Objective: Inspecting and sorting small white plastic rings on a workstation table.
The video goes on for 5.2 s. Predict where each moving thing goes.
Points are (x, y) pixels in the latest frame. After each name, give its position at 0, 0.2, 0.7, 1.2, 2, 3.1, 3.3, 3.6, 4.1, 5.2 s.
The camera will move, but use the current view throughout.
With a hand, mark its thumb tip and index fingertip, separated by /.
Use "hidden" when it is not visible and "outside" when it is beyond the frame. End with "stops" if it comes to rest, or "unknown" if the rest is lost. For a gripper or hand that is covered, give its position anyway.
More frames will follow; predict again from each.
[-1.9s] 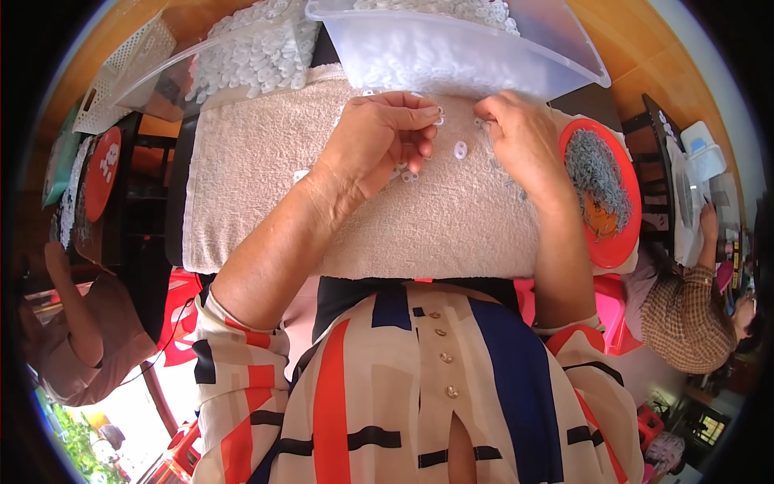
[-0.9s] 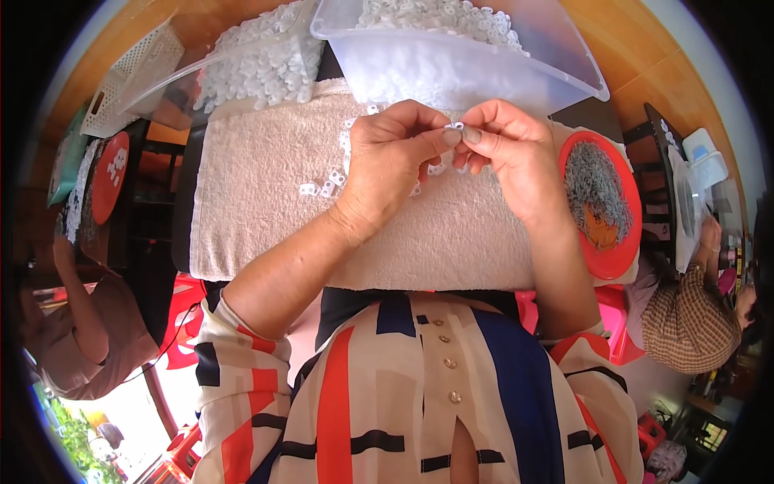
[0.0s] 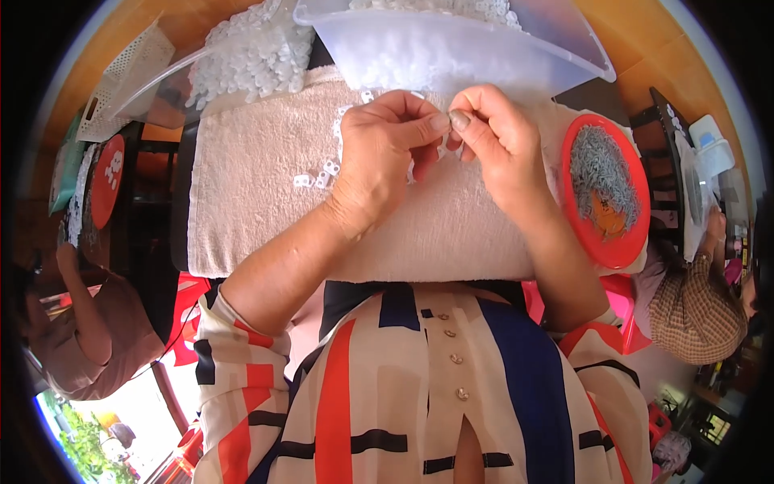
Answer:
small white plastic ring: (446, 122) (448, 120) (431, 106) (430, 105) hidden hidden hidden hidden hidden hidden
small white plastic ring: (460, 150) (460, 150) (459, 154) (463, 127) (432, 104) (451, 106) (454, 106) (448, 107) (448, 116) hidden
left hand: (445, 115)/(441, 124) (442, 106)/(441, 116) (422, 96)/(423, 106) (419, 96)/(423, 106) (422, 96)/(425, 101) (439, 109)/(440, 105) (434, 104)/(440, 113) (435, 106)/(441, 116) (439, 113)/(438, 118) (366, 53)/(371, 60)
right hand: (454, 115)/(455, 121) (460, 106)/(457, 112) (474, 139)/(479, 135) (479, 135)/(476, 129) (472, 143)/(475, 136) (471, 108)/(465, 117) (471, 112)/(475, 112) (469, 114)/(473, 112) (464, 118)/(466, 114) (417, 123)/(417, 115)

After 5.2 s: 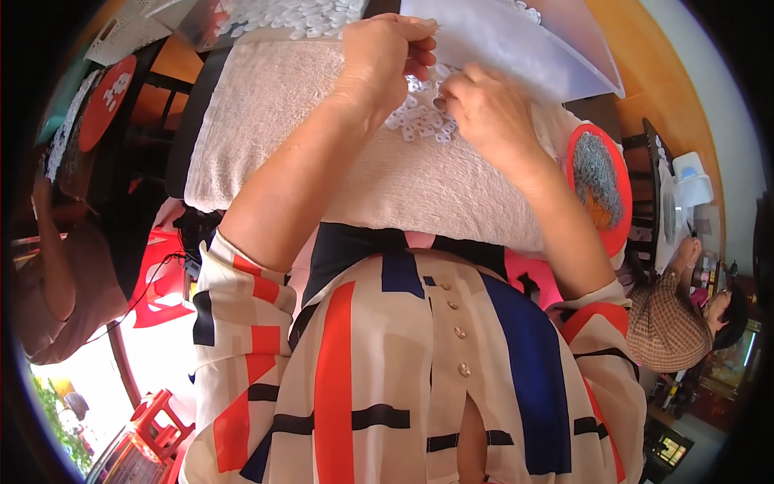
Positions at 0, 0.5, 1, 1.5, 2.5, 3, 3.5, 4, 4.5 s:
small white plastic ring: (440, 104) (475, 71) (500, 68) (487, 86) (497, 78) (495, 76) (491, 76) (500, 70) (511, 82)
left hand: (427, 23)/(429, 30) (451, 40)/(446, 48) (474, 60)/(475, 68) (464, 54)/(460, 62) (475, 70)/(473, 77) (476, 64)/(475, 72) (476, 66)/(473, 72) (489, 68)/(484, 72) (514, 87)/(514, 75)
right hand: (451, 97)/(452, 89) (478, 74)/(477, 73) (513, 70)/(500, 60) (489, 84)/(486, 76) (504, 80)/(498, 75) (504, 77)/(497, 70) (500, 79)/(496, 72) (510, 74)/(497, 71) (524, 80)/(509, 90)

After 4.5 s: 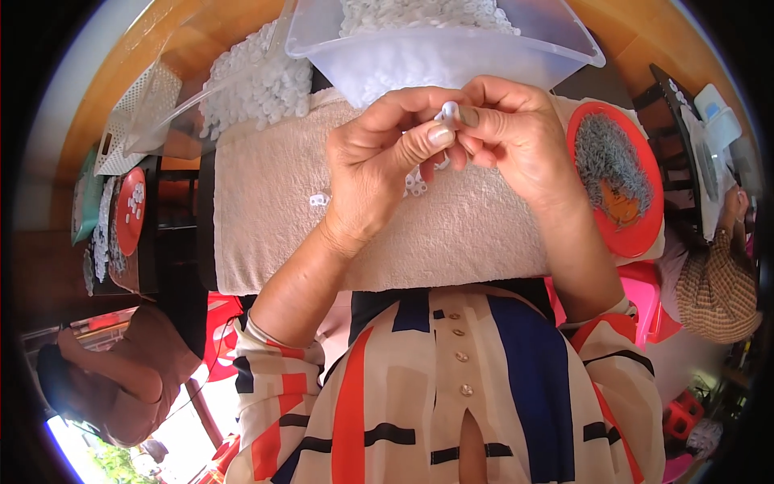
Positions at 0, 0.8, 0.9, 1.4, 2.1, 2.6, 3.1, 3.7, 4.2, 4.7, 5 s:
left hand: (448, 121)/(451, 103) (443, 124)/(446, 121) (442, 121)/(446, 118) (261, 46)/(269, 45) (391, 120)/(401, 109) (423, 139)/(417, 131) (438, 155)/(439, 151) (477, 145)/(479, 142) (437, 85)/(453, 87) (442, 91)/(451, 100) (450, 90)/(460, 108)
right hand: (461, 104)/(455, 119) (452, 114)/(457, 138) (451, 114)/(453, 138) (473, 67)/(454, 95) (475, 72)/(473, 92) (466, 84)/(468, 96) (474, 87)/(487, 95) (477, 77)/(488, 86) (467, 97)/(464, 88) (470, 95)/(460, 85) (464, 92)/(457, 83)

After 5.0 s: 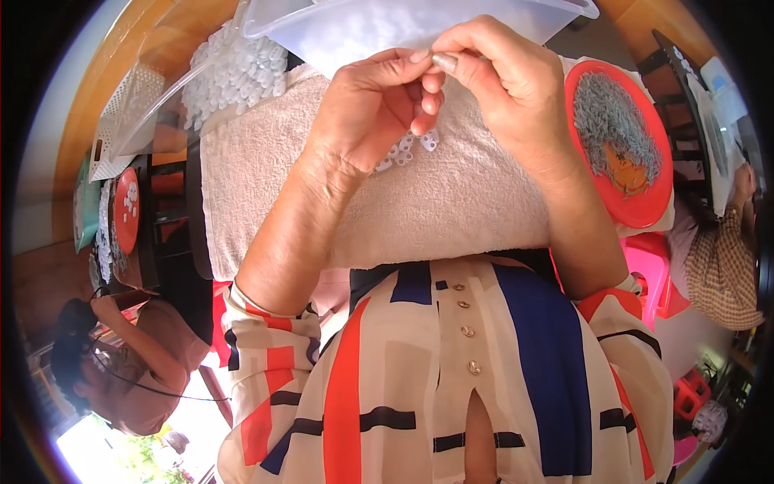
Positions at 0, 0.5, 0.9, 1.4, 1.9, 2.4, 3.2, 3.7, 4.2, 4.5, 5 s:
left hand: (427, 51)/(441, 69) (436, 142)/(415, 131) (437, 80)/(430, 86) (412, 52)/(433, 52) (420, 54)/(425, 56) (414, 55)/(428, 59) (419, 59)/(433, 64) (419, 64)/(427, 65) (423, 65)/(428, 69) (426, 65)/(428, 73) (426, 69)/(427, 77)
right hand: (443, 52)/(434, 42) (457, 47)/(456, 41) (461, 49)/(459, 42) (440, 64)/(441, 65) (448, 72)/(446, 64) (459, 54)/(458, 50) (451, 58)/(452, 51) (450, 65)/(449, 59) (449, 51)/(453, 54) (444, 55)/(454, 63) (439, 65)/(442, 75)

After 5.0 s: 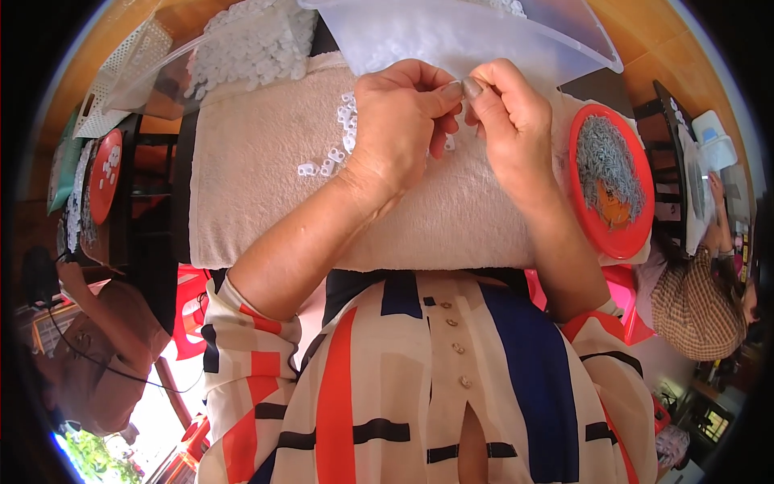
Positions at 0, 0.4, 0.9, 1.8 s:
small white plastic ring: (461, 86) (419, 24) (422, 18) (484, 41)
left hand: (458, 85)/(457, 92) (408, 28)/(408, 36) (408, 15)/(414, 23) (476, 43)/(472, 44)
right hand: (471, 83)/(470, 93) (467, 69)/(464, 70) (440, 106)/(419, 87) (456, 85)/(456, 65)

